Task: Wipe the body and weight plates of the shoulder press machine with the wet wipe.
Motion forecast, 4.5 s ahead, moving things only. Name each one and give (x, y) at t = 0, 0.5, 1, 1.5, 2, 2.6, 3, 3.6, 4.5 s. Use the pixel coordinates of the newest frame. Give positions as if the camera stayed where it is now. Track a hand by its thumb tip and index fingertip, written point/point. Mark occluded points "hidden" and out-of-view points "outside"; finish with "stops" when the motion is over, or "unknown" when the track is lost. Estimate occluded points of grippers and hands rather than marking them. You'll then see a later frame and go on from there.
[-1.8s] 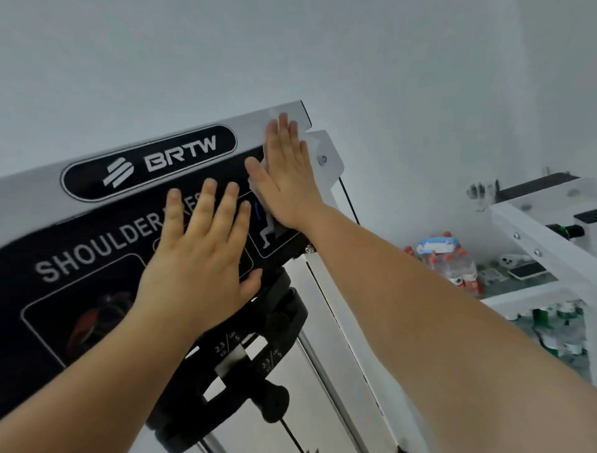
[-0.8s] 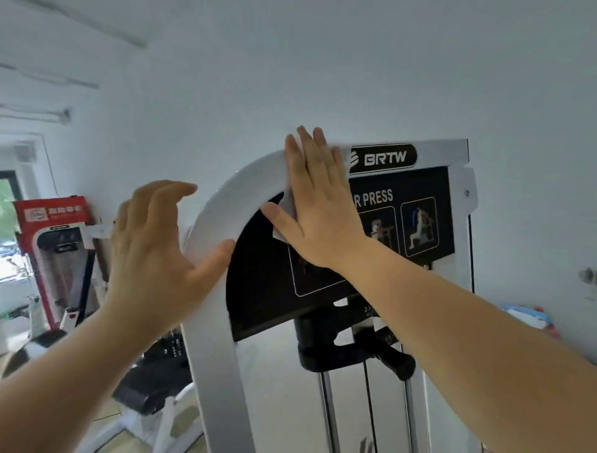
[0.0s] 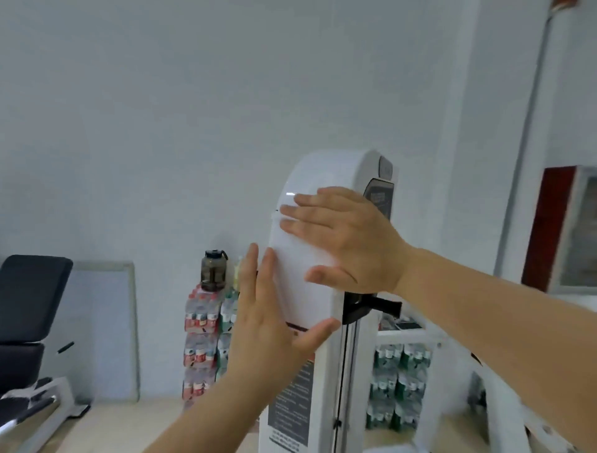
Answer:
white wet wipe: (312, 229) (300, 253) (298, 257) (329, 250) (331, 227) (306, 312) (284, 351) (302, 361) (311, 418)
left hand: (339, 322)/(274, 246) (318, 384)/(262, 293) (310, 413)/(256, 320) (294, 406)/(264, 324) (284, 402)/(266, 328) outside/(283, 399) outside/(279, 412) outside/(257, 398) (245, 451)/(273, 369)
right hand: (296, 265)/(284, 217) (291, 302)/(277, 244) (273, 306)/(272, 237) (298, 247)/(333, 199) (295, 221)/(332, 181) (295, 365)/(274, 295) (266, 413)/(254, 342) (273, 354)/(316, 314) (288, 418)/(323, 386)

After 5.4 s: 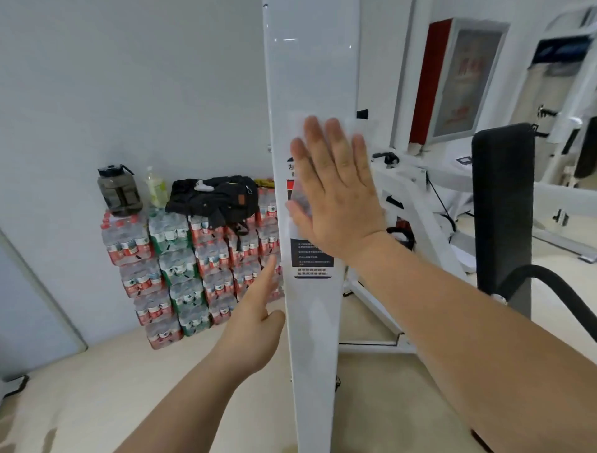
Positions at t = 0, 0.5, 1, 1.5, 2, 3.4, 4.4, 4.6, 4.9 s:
white wet wipe: (331, 173) (322, 230) (330, 290) (328, 332) (305, 344) (306, 394) (323, 402) (319, 413) (320, 388)
left hand: (276, 311)/(280, 249) (293, 313)/(288, 261) (302, 355)/(292, 318) (301, 373)/(291, 336) (301, 410)/(295, 381) (281, 417)/(293, 393) (300, 433)/(297, 401) (292, 434)/(298, 405) (287, 445)/(294, 421)
right hand: (289, 193)/(301, 134) (306, 228)/(332, 187) (308, 290)/(336, 256) (312, 328)/(336, 300) (299, 368)/(283, 347) (301, 409)/(291, 387) (309, 397)/(332, 377) (308, 426)/(307, 412) (308, 404)/(308, 386)

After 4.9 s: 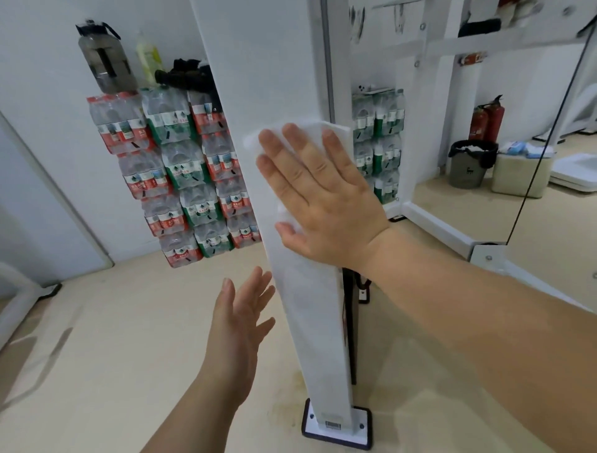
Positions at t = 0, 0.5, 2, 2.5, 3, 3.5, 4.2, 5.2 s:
white wet wipe: (303, 163) (317, 287) (354, 405) (346, 345) (319, 264) (287, 291) (320, 401) (318, 371)
left hand: (234, 275)/(269, 262) (286, 299)/(292, 273) (313, 409)/(339, 374) (282, 404)/(304, 350) (292, 389)/(287, 329) (289, 396)/(299, 346) outside outside/(304, 438)
right hand: (283, 208)/(270, 143) (300, 302)/(324, 270) (340, 428)/(353, 400) (322, 386)/(349, 330) (313, 300)/(288, 257) (300, 346)/(263, 297) (334, 436)/(305, 405) (320, 400)/(304, 383)

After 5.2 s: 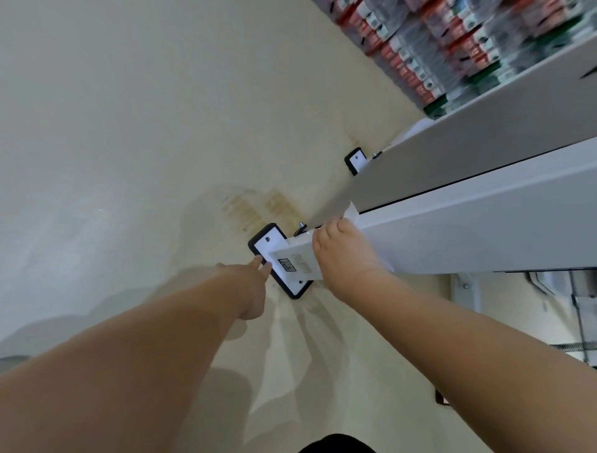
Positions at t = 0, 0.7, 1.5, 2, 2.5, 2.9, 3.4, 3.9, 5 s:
white wet wipe: (353, 234) (315, 246) (424, 225) outside hidden hidden hidden hidden hidden
left hand: (247, 298)/(267, 260) (177, 329)/(202, 278) (362, 277)/(351, 211) outside unknown
right hand: (330, 258)/(321, 226) (297, 271)/(294, 237) (387, 257)/(383, 200) outside unknown

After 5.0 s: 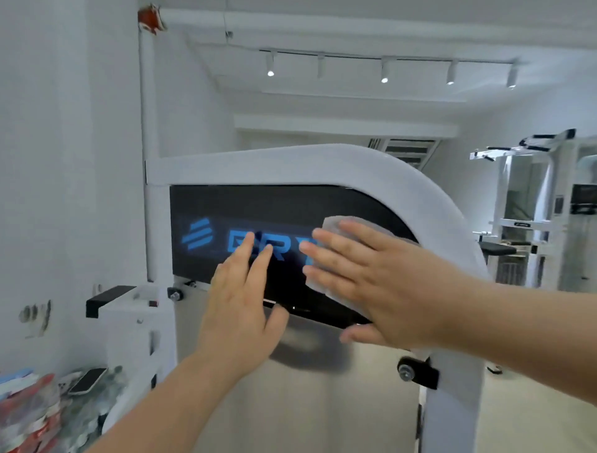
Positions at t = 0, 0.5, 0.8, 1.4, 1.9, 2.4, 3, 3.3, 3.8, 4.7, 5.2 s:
white wet wipe: (345, 257) (299, 252) (361, 200) (374, 174) (336, 178) (294, 187) (276, 192) (211, 231) (190, 231) (159, 177) (137, 221)
left hand: (279, 303)/(268, 251) (247, 310)/(256, 251) (247, 308)/(255, 250) (248, 303)/(256, 250) (246, 304)/(257, 249) (243, 304)/(252, 250) (185, 251)/(183, 215) (180, 264)/(170, 217) (169, 278)/(161, 241) (151, 297)/(162, 276) (127, 253)/(135, 238)
right hand: (336, 323)/(311, 251) (276, 306)/(272, 237) (314, 217)/(343, 139) (321, 195)/(362, 115) (291, 209)/(309, 135) (257, 222)/(261, 149) (234, 210)/(257, 138) (190, 265)/(193, 208) (171, 264)/(176, 213) (141, 198)/(152, 149) (123, 242)/(135, 196)

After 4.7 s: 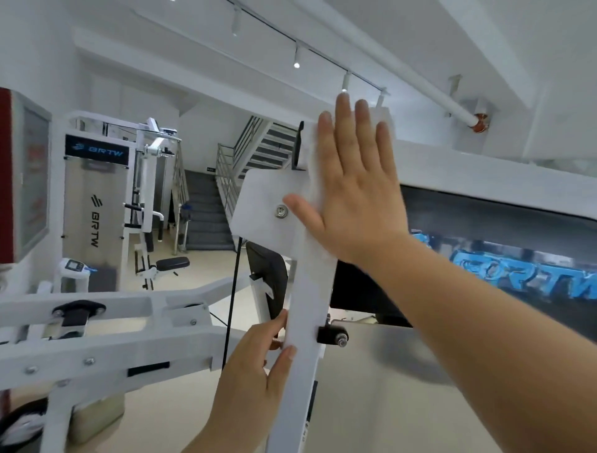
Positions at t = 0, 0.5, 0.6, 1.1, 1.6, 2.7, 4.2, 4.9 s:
white wet wipe: (350, 163) (263, 224) (263, 229) (268, 230) (270, 229) (269, 213) (292, 290) (286, 286)
left hand: (294, 347)/(291, 310) (233, 277)/(233, 249) (236, 243)/(245, 245) (243, 199)/(227, 210) (270, 233)/(272, 203) (286, 260)/(299, 203) (313, 317)/(311, 270) (287, 290)/(294, 268)
right hand: (287, 187)/(329, 111) (231, 259)/(248, 177) (236, 251)/(252, 174) (278, 278)/(289, 216) (300, 265)/(305, 209) (287, 272)/(314, 209) (301, 317)/(324, 258) (307, 354)/(311, 312)

